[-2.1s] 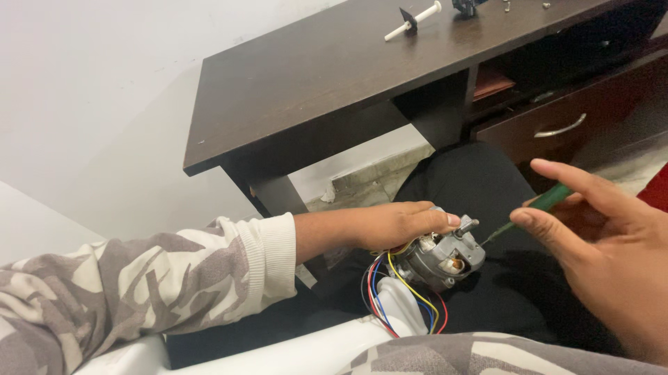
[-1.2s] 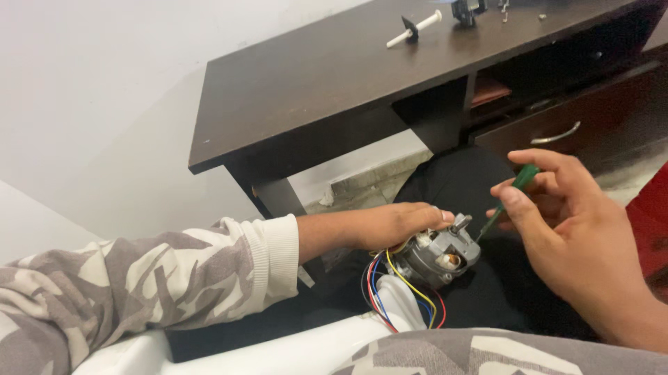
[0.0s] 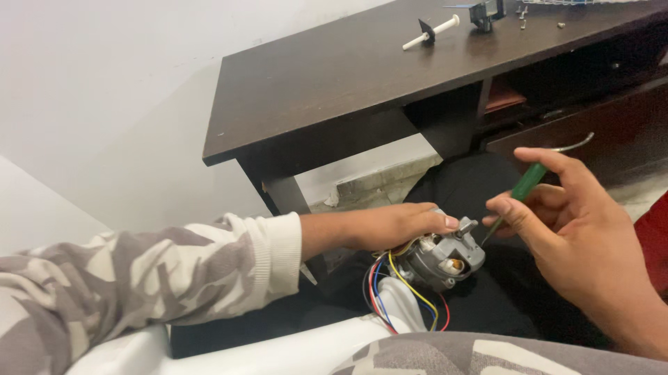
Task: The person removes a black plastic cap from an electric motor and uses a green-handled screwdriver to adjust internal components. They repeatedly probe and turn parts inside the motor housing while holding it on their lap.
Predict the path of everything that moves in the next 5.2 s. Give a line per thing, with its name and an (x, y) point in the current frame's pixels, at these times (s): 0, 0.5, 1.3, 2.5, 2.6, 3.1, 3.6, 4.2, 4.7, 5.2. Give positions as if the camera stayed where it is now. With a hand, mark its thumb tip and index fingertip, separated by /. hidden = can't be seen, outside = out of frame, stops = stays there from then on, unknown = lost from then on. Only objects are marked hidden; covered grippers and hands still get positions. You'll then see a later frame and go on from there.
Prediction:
green-handled screwdriver: (519, 194) (541, 203) (514, 244) (512, 247) (516, 243) (535, 224) (554, 225) (551, 239) (550, 237) (546, 230)
gray wired fan motor with white stand: (443, 255) (436, 259) (447, 264) (442, 261) (441, 261) (442, 260) (458, 269) stops
left hand: (450, 219)/(444, 236) (443, 221)/(438, 238) (455, 231)/(451, 240) (451, 228)/(446, 243) (449, 227)/(445, 243) (446, 224)/(440, 242) (466, 236)/(472, 248) (464, 232)/(469, 249) (466, 233)/(468, 250) (459, 236)/(466, 246)
right hand: (506, 207)/(523, 157) (540, 214)/(554, 166) (486, 262)/(492, 260) (486, 263)/(490, 261) (490, 252)/(493, 251) (540, 194)/(523, 201) (576, 212)/(567, 194) (568, 230)/(557, 197) (566, 223)/(563, 198) (551, 233)/(555, 198)

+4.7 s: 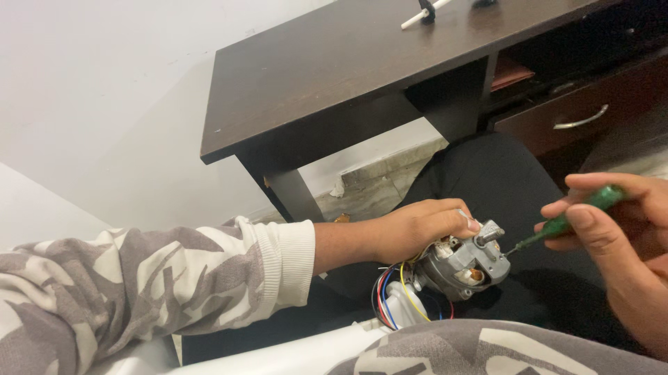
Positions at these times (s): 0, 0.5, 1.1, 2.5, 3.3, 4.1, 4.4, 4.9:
green-handled screwdriver: (559, 225) (555, 218) (554, 213) (550, 211) (552, 211) (547, 209) (550, 217) (549, 222)
left hand: (470, 223)/(473, 241) (464, 227)/(472, 236) (459, 232)/(474, 233) (455, 221)/(464, 232) (455, 241)/(473, 230) (453, 227)/(466, 236) (456, 223)/(464, 237) (454, 234)/(465, 238)
right hand: (577, 210)/(573, 183) (560, 220)/(564, 183) (546, 213)/(552, 170) (548, 208)/(552, 170) (542, 216)/(539, 165) (549, 209)/(546, 176) (561, 205)/(557, 159) (561, 208)/(550, 169)

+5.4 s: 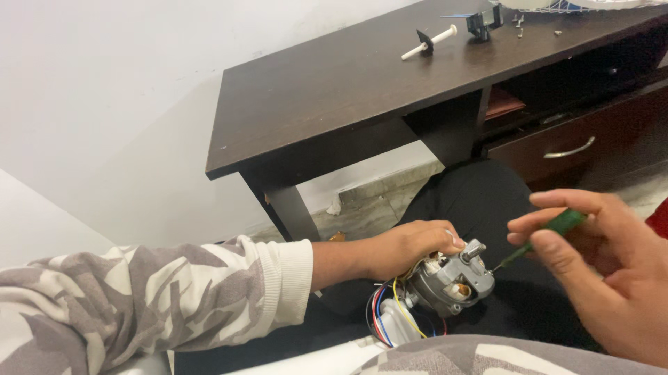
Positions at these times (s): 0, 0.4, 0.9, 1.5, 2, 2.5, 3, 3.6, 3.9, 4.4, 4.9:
green-handled screwdriver: (541, 236) (542, 230) (566, 220) (537, 263) (533, 271) (529, 268) (531, 265) (520, 263) (533, 268) (530, 272) (528, 263)
right hand: (543, 238)/(539, 199) (549, 227)/(546, 189) (541, 234)/(535, 214) (497, 282)/(500, 272) (495, 277)/(501, 270) (496, 279)/(506, 275) (500, 274)/(508, 282) (495, 280)/(501, 262) (505, 283)/(494, 264) (493, 276)/(495, 266) (493, 271)/(503, 273)

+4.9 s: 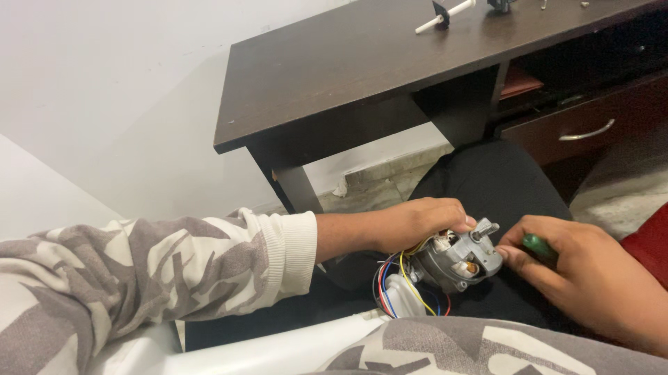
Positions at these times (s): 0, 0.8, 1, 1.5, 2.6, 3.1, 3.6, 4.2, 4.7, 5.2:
green-handled screwdriver: (539, 248) (543, 252) (542, 257) (537, 254) (495, 220) (491, 225) (492, 224) (494, 159) (460, 187) (483, 199)
gray wired fan motor with white stand: (459, 256) (459, 258) (460, 259) (457, 260) (431, 240) (431, 244) (431, 248) (438, 166) (401, 211) (423, 219)
left hand: (462, 221)/(468, 235) (457, 231)/(470, 231) (455, 238)/(470, 232) (453, 237)/(468, 234) (426, 201)/(437, 214) (426, 204)/(437, 224) (431, 202)/(443, 232) (448, 130)/(452, 145) (397, 174)/(414, 195) (410, 199)/(425, 192)
right hand: (502, 255)/(512, 258) (505, 260)/(510, 256) (506, 262)/(510, 255) (507, 262)/(512, 259) (471, 231)/(469, 220) (467, 234)/(469, 221) (466, 234)/(470, 224) (477, 163)/(479, 147) (435, 201)/(441, 190) (471, 212)/(467, 199)

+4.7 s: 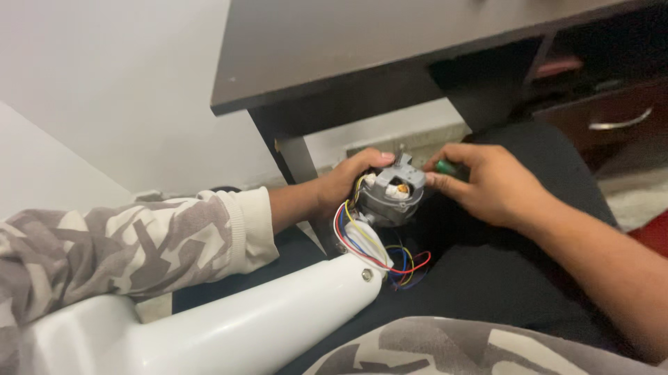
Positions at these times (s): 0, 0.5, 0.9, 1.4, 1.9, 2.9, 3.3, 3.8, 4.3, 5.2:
green-handled screwdriver: (451, 169) (474, 182) (483, 195) (469, 199) (474, 192) (492, 184) (489, 184) (487, 186) stops
gray wired fan motor with white stand: (390, 193) (411, 200) (416, 214) (413, 212) (410, 207) (426, 212) (420, 214) stops
left hand: (386, 154)/(405, 177) (397, 179)/(416, 174) (397, 220)/(418, 192) (393, 174)/(403, 196) (385, 210)/(406, 183) (414, 178)/(447, 195) (411, 180)/(445, 202) (411, 184)/(445, 204) (412, 184)/(445, 214) (409, 184)/(445, 210)
right hand: (424, 182)/(432, 172) (461, 195)/(458, 181) (463, 210)/(467, 197) (460, 215)/(463, 191) (458, 206)/(459, 193) (465, 199)/(476, 201) (459, 203)/(464, 195) (456, 202)/(462, 196) (456, 205)/(459, 193) (459, 203)/(464, 199)

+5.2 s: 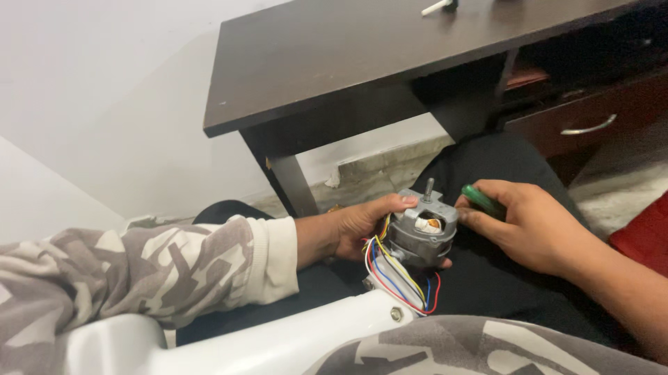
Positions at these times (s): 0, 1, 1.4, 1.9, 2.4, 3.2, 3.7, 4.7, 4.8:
green-handled screwdriver: (482, 201) (479, 197) (479, 199) (476, 202) (474, 203) outside hidden hidden hidden
gray wired fan motor with white stand: (422, 229) (418, 232) (419, 231) (416, 233) (415, 232) (421, 242) (418, 239) (430, 243) (436, 245)
left hand: (410, 197)/(445, 224) (407, 200)/(441, 224) (410, 198)/(441, 228) (409, 199)/(442, 229) (407, 198)/(440, 227) (412, 210)/(440, 242) (407, 213)/(436, 243) (418, 216)/(442, 247) (427, 218)/(445, 240)
right hand: (460, 217)/(464, 212) (462, 219)/(465, 219) (460, 220)/(463, 219) (452, 218)/(455, 213) (450, 214)/(456, 214) (517, 62)/(523, 72) (504, 52)/(515, 57) (542, 67)/(551, 68) (558, 78)/(566, 77)

